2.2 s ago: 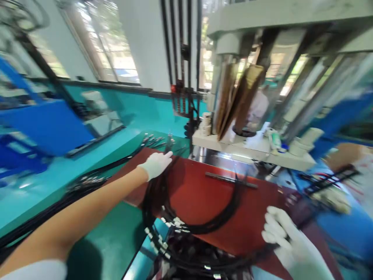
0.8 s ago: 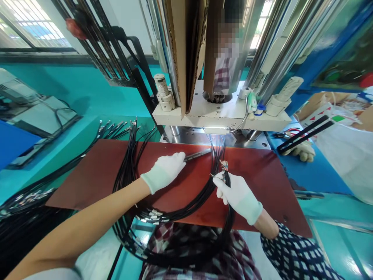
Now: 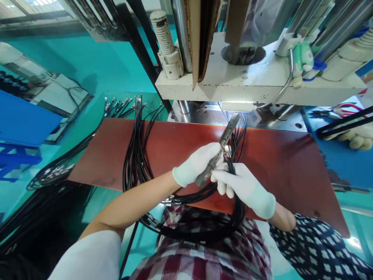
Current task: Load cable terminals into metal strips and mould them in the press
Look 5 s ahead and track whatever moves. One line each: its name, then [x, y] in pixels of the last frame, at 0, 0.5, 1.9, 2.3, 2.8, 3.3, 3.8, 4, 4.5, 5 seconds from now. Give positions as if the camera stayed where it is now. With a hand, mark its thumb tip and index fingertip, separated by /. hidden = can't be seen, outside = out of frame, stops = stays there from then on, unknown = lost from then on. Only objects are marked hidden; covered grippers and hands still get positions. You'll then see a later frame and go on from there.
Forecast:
bundle of black cables with terminals: [207, 234] [207, 233] [207, 226] [205, 225] [207, 226] [207, 224] [206, 224] [206, 224] [206, 224] [205, 221]
left hand: [220, 143]/[220, 161] [220, 150]/[215, 161] [220, 150]/[217, 166] [224, 155]/[217, 167] [218, 148]/[214, 161] stops
right hand: [212, 171]/[212, 183] [214, 176]/[219, 183] [216, 176]/[224, 186] [211, 174]/[221, 184] [232, 165]/[229, 178] [240, 157]/[232, 156] [239, 148]/[230, 149] [228, 154]/[226, 157] [220, 161]/[224, 174] [214, 162]/[220, 175]

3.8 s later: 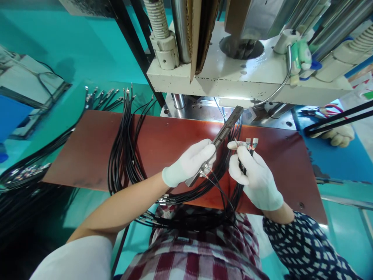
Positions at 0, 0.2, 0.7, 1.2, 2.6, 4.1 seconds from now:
slotted metal strip: [216, 144] [217, 145] [215, 144] [215, 143] [224, 147] [221, 148]
left hand: [214, 147]/[211, 159] [214, 147]/[211, 160] [213, 144]/[213, 158] [214, 146]/[211, 159] [222, 156]/[210, 163] [220, 152]/[211, 163]
right hand: [237, 146]/[228, 147] [225, 151]/[223, 155] [218, 159]/[220, 172] [211, 159]/[217, 173] [218, 160]/[223, 168] [245, 155]/[248, 151]

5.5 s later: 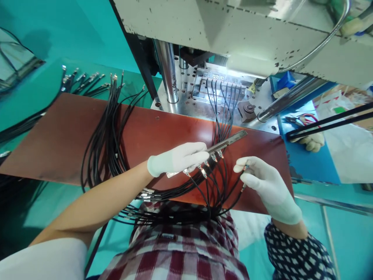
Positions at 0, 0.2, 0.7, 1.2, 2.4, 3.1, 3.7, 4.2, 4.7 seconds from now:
bundle of black cables with terminals: [189, 217] [190, 220] [191, 222] [190, 221] [191, 220] [195, 242] [190, 222] [191, 220] [185, 219]
left hand: [211, 154]/[199, 164] [210, 154]/[201, 163] [209, 151]/[201, 161] [208, 149]/[202, 159] [211, 154]/[198, 163] [211, 149]/[207, 159] [207, 158]/[200, 166] [210, 161]/[198, 167] [207, 156]/[195, 165]
right hand: [238, 173]/[237, 164] [244, 167]/[237, 163] [265, 165]/[241, 181] [293, 192]/[275, 194] [247, 156]/[237, 154] [307, 176]/[293, 181] [233, 152]/[233, 169] [231, 151]/[231, 166] [218, 192]/[220, 187]

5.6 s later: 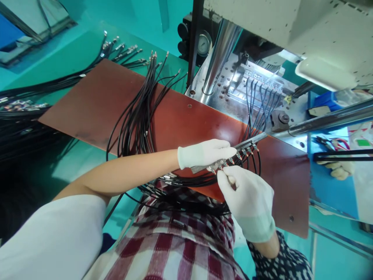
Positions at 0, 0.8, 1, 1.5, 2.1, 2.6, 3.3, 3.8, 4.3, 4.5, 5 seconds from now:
left hand: [239, 151]/[225, 158] [241, 153]/[226, 161] [240, 155]/[225, 161] [239, 154]/[226, 160] [240, 154]/[226, 160] [240, 155]/[227, 163] [240, 154]/[225, 161] [240, 155]/[225, 161] [239, 155]/[226, 162] [237, 160]/[224, 164] [238, 156]/[225, 163]
right hand: [225, 171]/[232, 189] [222, 173]/[227, 186] [222, 173]/[225, 180] [225, 170]/[224, 180] [223, 170]/[222, 177] [224, 179]/[223, 173] [225, 181]/[224, 178] [219, 174]/[217, 176] [233, 171]/[232, 173] [232, 169]/[231, 174] [237, 167]/[236, 169]

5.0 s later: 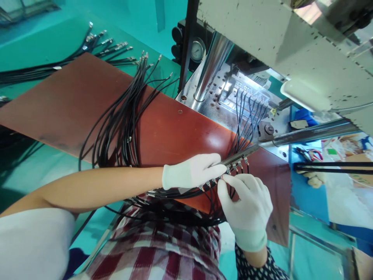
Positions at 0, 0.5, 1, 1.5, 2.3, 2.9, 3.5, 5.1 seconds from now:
slotted metal strip: [221, 165] [224, 166] [223, 166] [225, 166] [229, 167] [227, 167] [224, 166] [218, 165]
right hand: [224, 178]/[223, 179] [233, 177]/[233, 176] [234, 176]/[233, 177] [241, 171]/[239, 175] [251, 172]/[251, 169] [252, 168]/[248, 170] [224, 172]/[225, 181] [208, 182]/[207, 189]

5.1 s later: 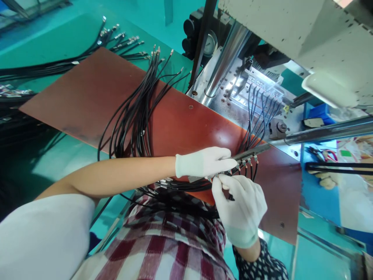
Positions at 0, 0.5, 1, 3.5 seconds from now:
slotted metal strip: [232, 160] [264, 185] [273, 186] [292, 209]
bundle of black cables with terminals: [189, 209] [205, 225] [211, 216] outside
bundle of black cables with terminals: [197, 186] [197, 186] [209, 178] [234, 220]
slotted metal strip: [266, 89] [266, 89] [266, 89] [239, 125]
left hand: [238, 163]/[223, 168] [258, 182]/[235, 180] [275, 114]/[266, 126] [263, 209]/[243, 208]
right hand: [219, 177]/[218, 184] [270, 173]/[257, 167] [295, 199]/[283, 195] [241, 129]/[248, 133]

